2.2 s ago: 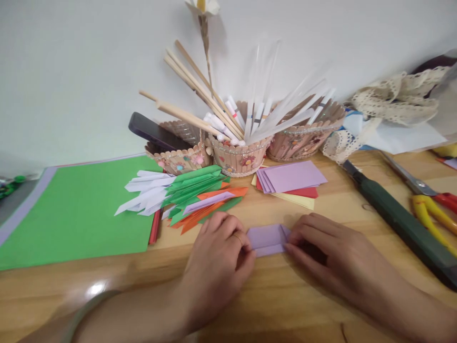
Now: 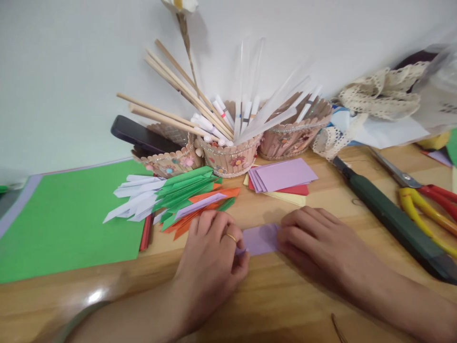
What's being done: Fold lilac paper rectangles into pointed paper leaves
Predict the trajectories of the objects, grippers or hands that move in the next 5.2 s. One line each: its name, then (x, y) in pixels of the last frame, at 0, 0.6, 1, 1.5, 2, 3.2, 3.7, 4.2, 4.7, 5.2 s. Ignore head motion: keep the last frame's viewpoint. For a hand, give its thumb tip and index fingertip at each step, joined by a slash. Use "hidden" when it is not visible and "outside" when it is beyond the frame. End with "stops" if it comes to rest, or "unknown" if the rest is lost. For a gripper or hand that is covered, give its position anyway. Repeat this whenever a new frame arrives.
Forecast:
lilac paper piece: (258, 239) (262, 239) (262, 241) (262, 237) (259, 260) (260, 252) (258, 249) stops
left hand: (238, 244)/(241, 246) (238, 262)/(252, 254) (228, 264)/(246, 259) (236, 256)/(242, 250) (249, 253)/(254, 243) (245, 265)/(243, 273) (244, 257)/(243, 266) (239, 254)/(238, 262) (239, 257)/(238, 264) (239, 255)/(236, 266)
right hand: (285, 239)/(282, 245) (308, 252)/(278, 252) (317, 244)/(284, 253) (306, 258)/(287, 260) (288, 257)/(259, 244) (285, 259)/(276, 253) (278, 244)/(277, 252) (277, 240)/(278, 250) stops

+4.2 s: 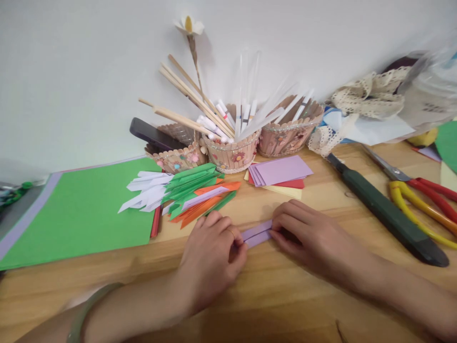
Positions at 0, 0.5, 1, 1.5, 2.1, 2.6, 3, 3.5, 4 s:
left hand: (241, 241)/(239, 248) (241, 244)/(239, 250) (240, 243)/(237, 251) (238, 244)/(233, 241) (246, 261)/(249, 251) (254, 255)/(252, 246) (245, 240)/(245, 246) (238, 236)/(237, 243) (237, 236)/(256, 229)
right hand: (275, 227)/(276, 237) (274, 227)/(276, 236) (273, 227)/(278, 237) (277, 246)/(255, 238) (290, 247)/(262, 239) (288, 238)/(270, 232) (271, 234)/(270, 235) (267, 223)/(276, 231) (270, 222)/(272, 227)

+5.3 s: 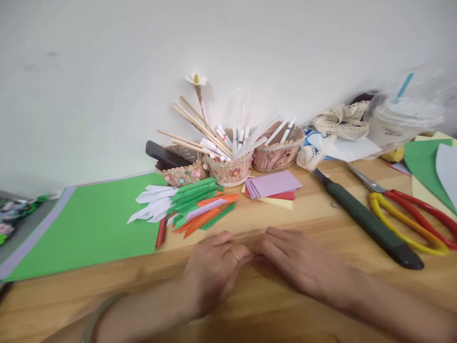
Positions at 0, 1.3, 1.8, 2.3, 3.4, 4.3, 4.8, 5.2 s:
lilac paper piece: (255, 255) (217, 207) (206, 194) (199, 196) stops
lilac paper piece: (276, 183) (276, 183) (272, 185) (249, 235) (254, 244) stops
left hand: (246, 251)/(247, 260) (197, 208)/(199, 222) (195, 198)/(196, 197) (239, 245)/(240, 240) (233, 252)/(236, 260) (233, 247)/(235, 257) (231, 246)/(232, 257) (229, 248)/(231, 254)
right hand: (263, 252)/(263, 263) (285, 203)/(291, 215) (290, 197)/(280, 194) (284, 251)/(256, 247) (271, 235)/(277, 245) (274, 232)/(274, 231) (273, 233)/(277, 234) (272, 233)/(279, 234)

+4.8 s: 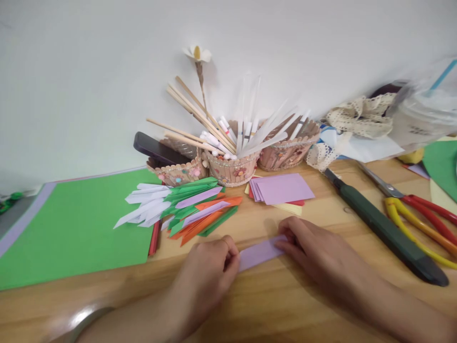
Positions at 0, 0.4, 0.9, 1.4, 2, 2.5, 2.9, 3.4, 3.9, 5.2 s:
lilac paper piece: (261, 252) (261, 251) (269, 249) (265, 246) (260, 250) (258, 252) (258, 253) (262, 245) (257, 256) (263, 243)
left hand: (234, 255)/(235, 267) (230, 255)/(233, 262) (243, 265)/(265, 261) (248, 268)/(264, 255) (238, 296)/(241, 266) (234, 296)/(239, 264) (224, 287)/(233, 268) (231, 244)/(235, 207) (247, 250)/(243, 214) (249, 280)/(252, 264)
right hand: (279, 240)/(285, 241) (278, 240)/(287, 242) (288, 230)/(289, 239) (295, 294)/(269, 262) (309, 296)/(293, 242) (283, 308)/(263, 259) (314, 263)/(280, 249) (284, 239)/(265, 233) (275, 255)/(255, 240) (281, 267)/(267, 263)

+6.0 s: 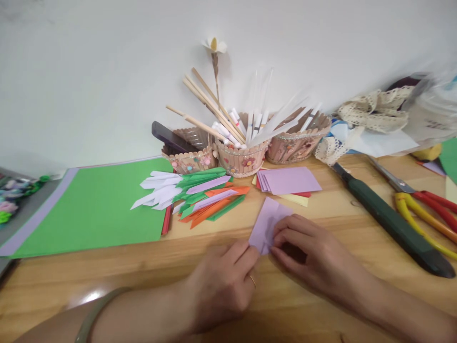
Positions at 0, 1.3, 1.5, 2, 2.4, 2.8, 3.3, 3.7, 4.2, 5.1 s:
lilac paper piece: (268, 226) (278, 231) (274, 227) (286, 254) (288, 262) (290, 261) (287, 260) (288, 261) stops
left hand: (254, 265)/(255, 271) (250, 247)/(253, 238) (251, 249)/(260, 235) (255, 252)/(261, 242) (254, 248)/(261, 239) (254, 244)/(263, 236) (249, 237)/(260, 231) (250, 241)/(262, 233) (253, 242)/(262, 232) (254, 244)/(263, 235)
right hand: (277, 242)/(274, 253) (299, 267)/(282, 270) (285, 271)/(265, 255) (284, 237)/(275, 231) (277, 240)/(286, 244) (276, 224)/(274, 225) (274, 224)/(269, 221) (276, 221)/(270, 224) (277, 232)/(269, 231) (279, 237)/(270, 236)

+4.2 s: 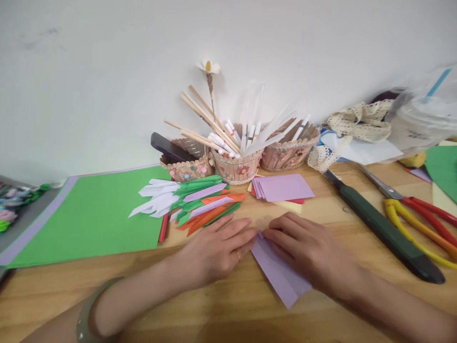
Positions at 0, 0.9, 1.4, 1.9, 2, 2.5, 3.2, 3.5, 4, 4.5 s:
lilac paper piece: (281, 270) (280, 270) (280, 269) (279, 270) (279, 270) (278, 268) (278, 268) (277, 269) (262, 232) (261, 230)
left hand: (247, 249)/(256, 239) (248, 251)/(258, 241) (247, 248)/(258, 237) (249, 247)/(256, 241) (249, 247)/(256, 241) (247, 246)/(257, 240) (245, 254)/(259, 242) (241, 252)/(258, 242) (249, 256)/(257, 253) (251, 255)/(252, 255)
right hand: (271, 239)/(263, 238) (272, 243)/(265, 243) (272, 244)/(267, 244) (267, 242)/(258, 238) (265, 242)/(258, 237) (282, 239)/(268, 243) (293, 243)/(285, 252) (302, 267)/(293, 279) (273, 248)/(268, 254) (271, 243)/(270, 251)

